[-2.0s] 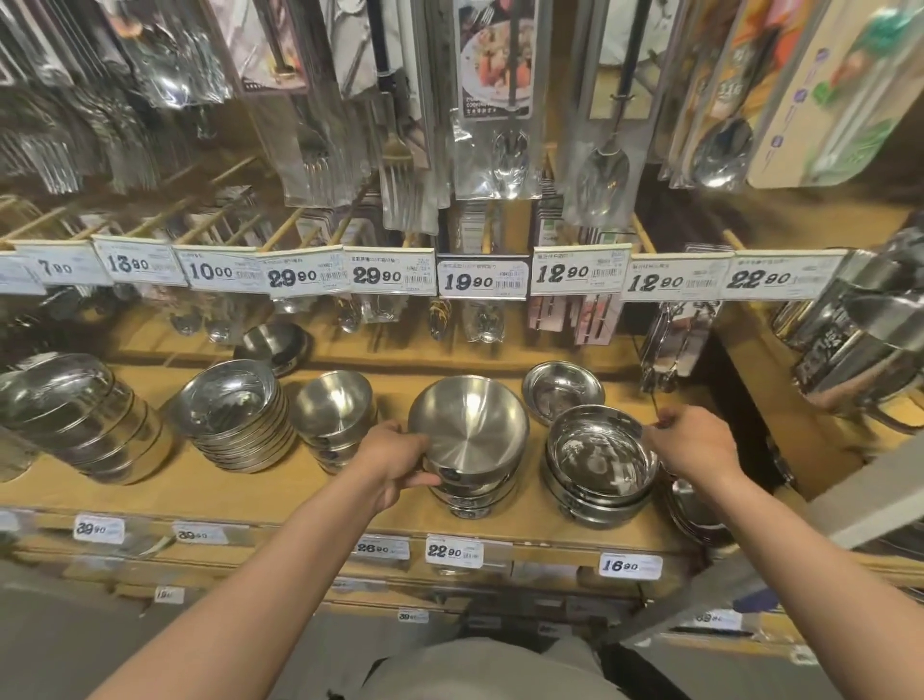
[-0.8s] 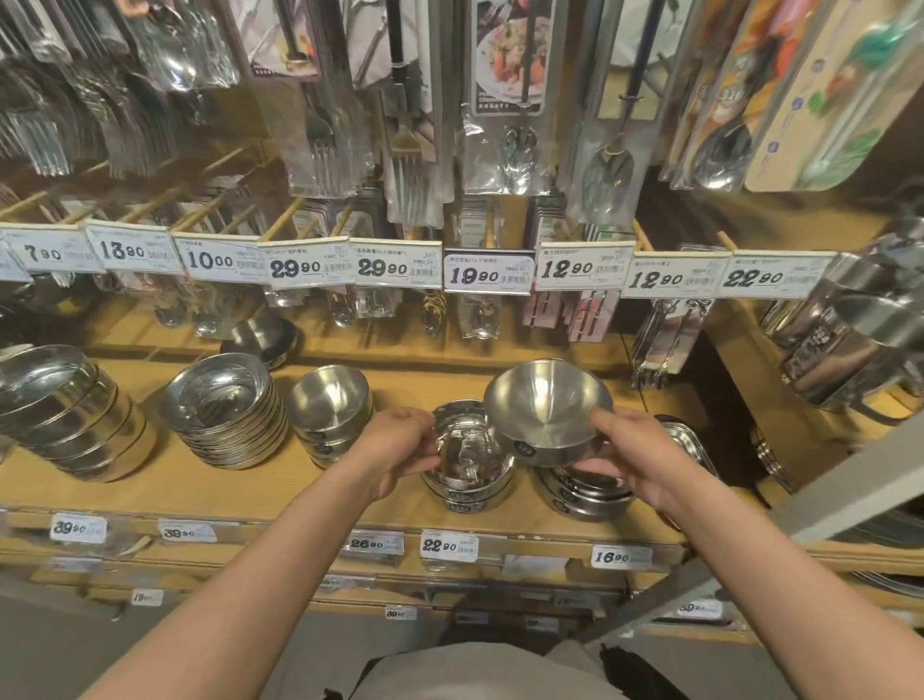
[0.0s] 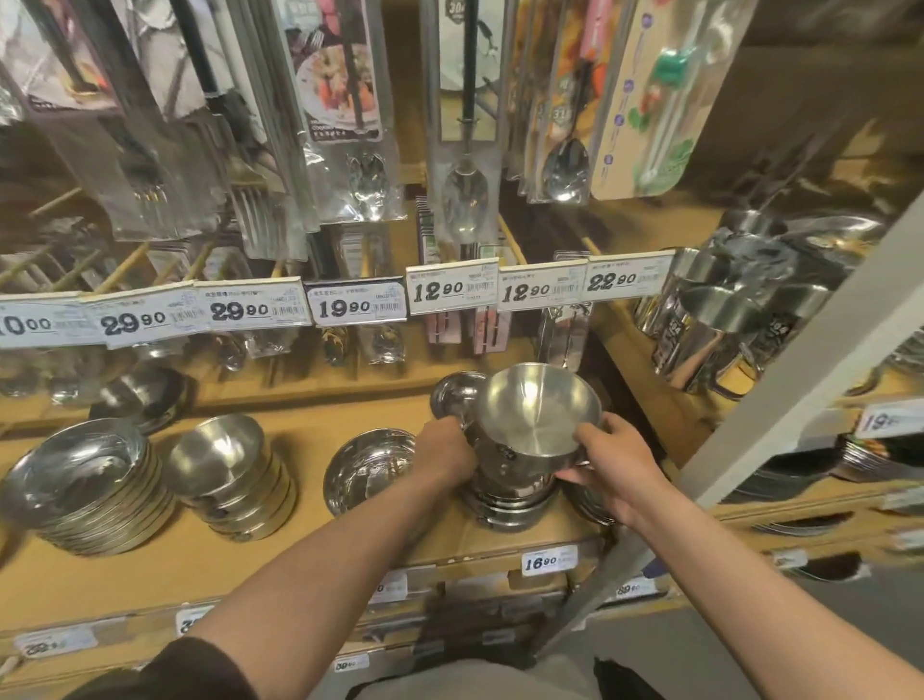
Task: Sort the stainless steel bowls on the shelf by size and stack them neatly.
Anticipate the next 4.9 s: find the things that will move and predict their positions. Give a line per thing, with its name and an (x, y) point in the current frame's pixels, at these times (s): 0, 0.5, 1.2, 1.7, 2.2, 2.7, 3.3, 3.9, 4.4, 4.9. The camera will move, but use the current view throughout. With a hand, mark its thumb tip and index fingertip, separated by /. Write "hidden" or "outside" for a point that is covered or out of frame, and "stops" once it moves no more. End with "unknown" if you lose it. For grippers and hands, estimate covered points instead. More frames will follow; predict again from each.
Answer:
large brushed steel bowl: (537, 417) (546, 377) (512, 447) stops
polished deep steel bowl: (505, 465) (478, 406) (361, 459) (364, 467) (365, 469) (353, 479) (344, 483) (331, 471) (335, 464) (348, 461)
left hand: (468, 445)/(465, 449) (432, 417)/(431, 408) (324, 470)/(312, 457) (329, 476)/(320, 468) (329, 479)/(318, 472) (329, 472)/(328, 481) (329, 475)/(319, 483) (306, 469)/(327, 469) (305, 467)/(321, 474) (303, 471)/(307, 474)
right hand: (569, 431)/(571, 415) (581, 400)/(574, 383) (553, 441)/(552, 439) (561, 441)/(560, 435) (552, 439)/(575, 431) (401, 455)/(411, 456) (423, 459)/(414, 452) (388, 471)/(381, 467) (388, 472)/(389, 458) (388, 471)/(400, 451)

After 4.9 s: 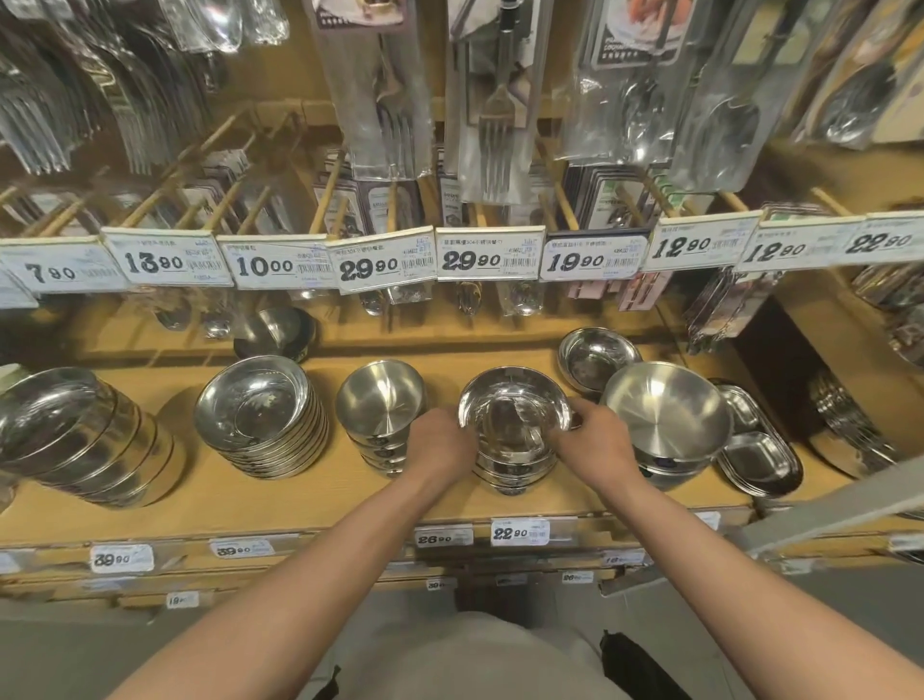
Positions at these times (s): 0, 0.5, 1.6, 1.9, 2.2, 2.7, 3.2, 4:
left hand: (467, 420)/(466, 423) (494, 419)/(487, 403) (649, 440)/(613, 436) (624, 437)/(611, 440) (612, 425)/(605, 430) (615, 429)/(603, 429) (613, 420)/(609, 423) (531, 343)/(532, 334)
right hand: (547, 426)/(552, 407) (611, 406)/(619, 388) (694, 418)/(683, 405) (706, 418)/(701, 433) (700, 432)/(699, 425) (697, 424)/(699, 426) (703, 434)/(696, 429) (625, 331)/(626, 334)

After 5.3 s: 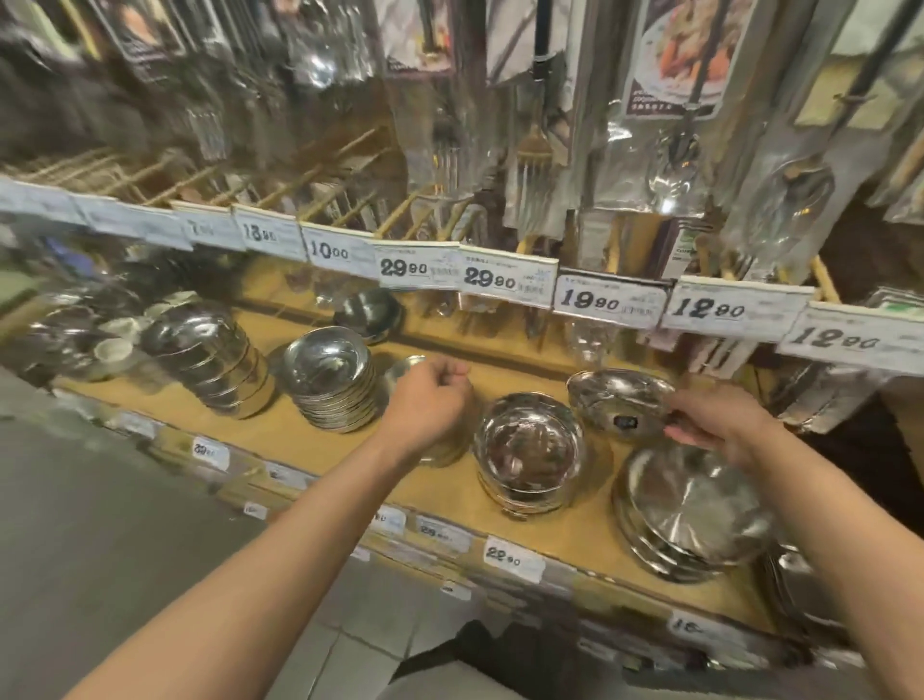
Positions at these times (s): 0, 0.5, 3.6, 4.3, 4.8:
shallow wide-rimmed steel bowl: (621, 403) (641, 407) (377, 336) (447, 414) (491, 452)
small brushed steel bowl: (367, 312) (367, 312) (376, 312) (340, 343) (372, 348)
left hand: (462, 381)/(474, 376) (424, 392)/(434, 392) (342, 302)/(342, 298) (295, 341)/(298, 338) (330, 352)/(332, 346)
right hand: (662, 405)/(669, 402) (680, 408)/(686, 429) (380, 365)/(386, 355) (460, 465)/(447, 450) (510, 518)/(499, 506)

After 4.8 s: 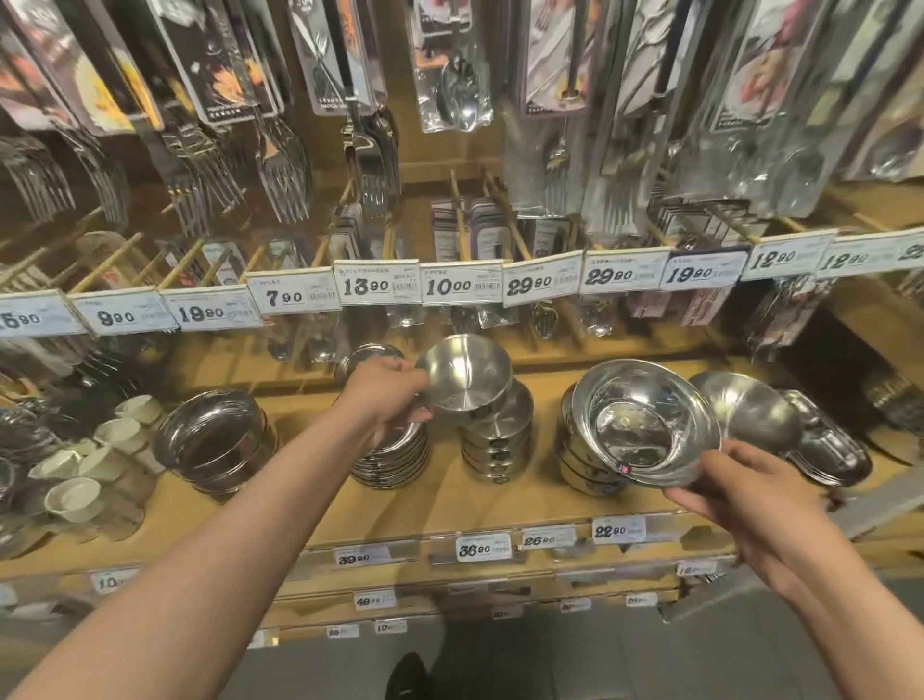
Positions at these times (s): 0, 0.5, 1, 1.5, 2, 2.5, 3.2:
shallow wide-rimmed steel bowl: (645, 421) (637, 411) (620, 409) (613, 409) (527, 383) (343, 402) (380, 396)
small brushed steel bowl: (465, 377) (501, 390) stops
left hand: (431, 392)/(430, 386) (466, 399)/(471, 391) (463, 399)/(464, 392) (468, 399)/(460, 399) (403, 390)/(407, 391) (256, 401)/(272, 408) (319, 395)/(329, 401)
right hand: (688, 467)/(683, 458) (680, 450)/(667, 433) (662, 442)/(649, 430) (653, 442)/(641, 433) (567, 409)/(555, 402) (370, 423)/(366, 420) (406, 404)/(398, 408)

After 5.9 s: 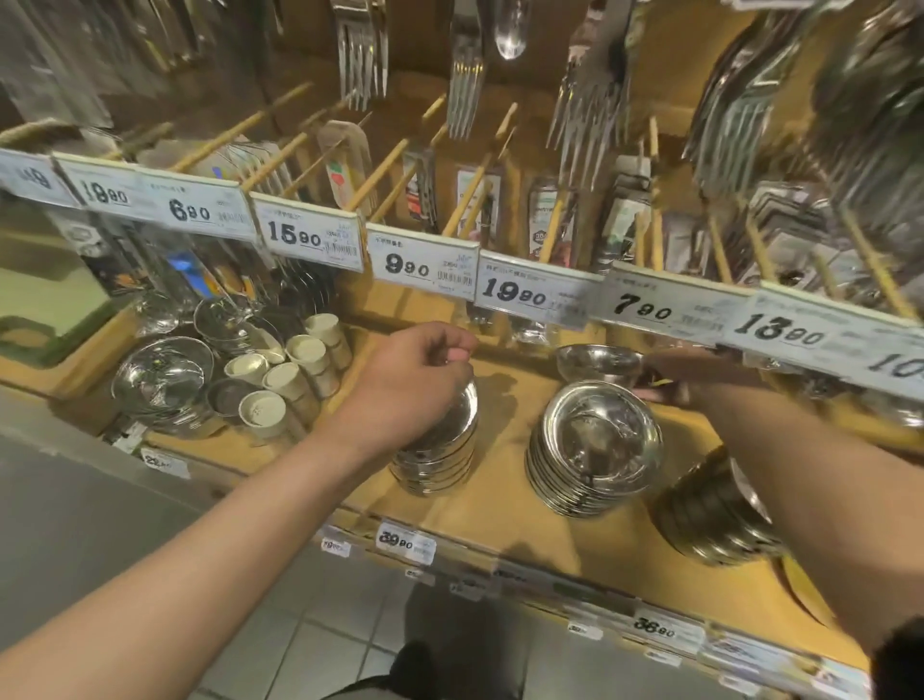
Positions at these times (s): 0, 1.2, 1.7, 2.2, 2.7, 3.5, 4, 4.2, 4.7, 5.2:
shallow wide-rimmed steel bowl: (601, 365) (622, 403) (599, 415) (596, 415) (595, 407) (594, 408) (599, 416) stops
left hand: (465, 353)/(482, 342) (578, 407)/(584, 402) (545, 421)/(549, 402) (547, 420)/(547, 419) (552, 414)/(539, 417) (552, 425)/(540, 423) (547, 418)/(544, 425) (547, 417)/(544, 427) (551, 415)/(548, 424) (554, 414)/(559, 428)
right hand: (635, 369)/(634, 365) (669, 451)/(674, 451) (641, 465)/(644, 481) (644, 467)/(646, 500) (644, 461)/(640, 488) (650, 455)/(636, 463) (643, 465)/(652, 491) (647, 466)/(648, 489) (652, 460)/(652, 481) (653, 454)/(624, 457)

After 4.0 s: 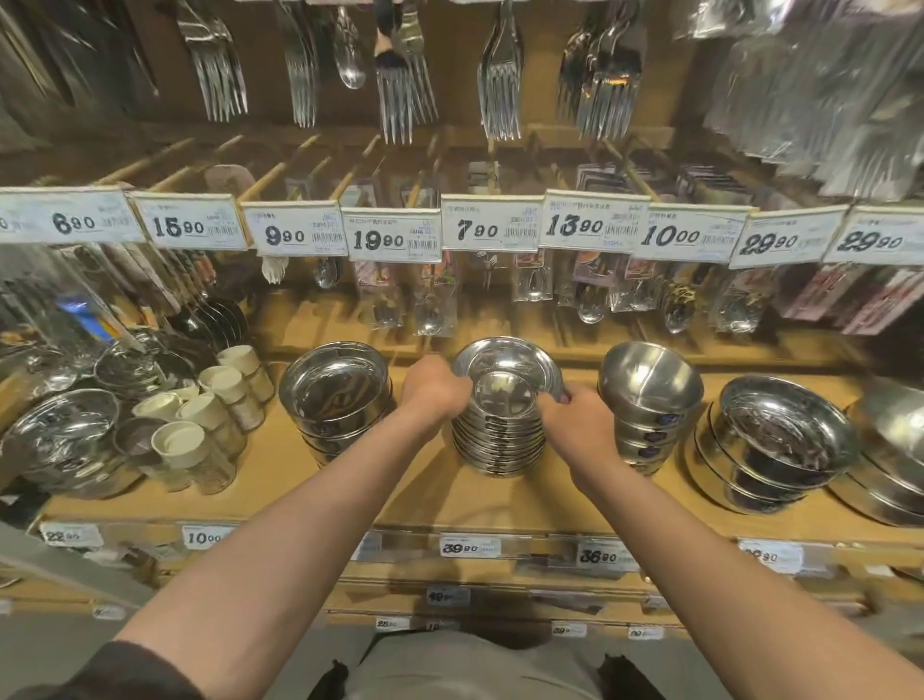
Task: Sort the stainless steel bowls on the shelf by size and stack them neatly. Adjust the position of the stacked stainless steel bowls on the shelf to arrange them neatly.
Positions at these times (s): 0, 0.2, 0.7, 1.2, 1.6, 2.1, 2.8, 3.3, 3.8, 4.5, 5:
polished deep steel bowl: (783, 427) (783, 427) (783, 427) (783, 427) (783, 427) (783, 427) (783, 427) (783, 427) (783, 427) (783, 427) (762, 431)
left hand: (457, 381)/(457, 390) (457, 381)/(458, 392) (460, 378)/(461, 388) (461, 374)/(472, 391) (446, 359)/(476, 382) (454, 355)/(494, 381) (467, 349)/(507, 369) (473, 419)/(488, 438) (692, 460)/(685, 475) (741, 418)/(741, 418) (703, 414)/(739, 417)
right hand: (543, 397)/(550, 411) (546, 398)/(548, 411) (550, 392)/(550, 404) (550, 387)/(530, 400) (551, 373)/(525, 373) (560, 368)/(521, 371) (556, 376)/(521, 372) (731, 486)/(687, 485) outside/(922, 599) (883, 437)/(836, 440) (828, 411)/(783, 411)

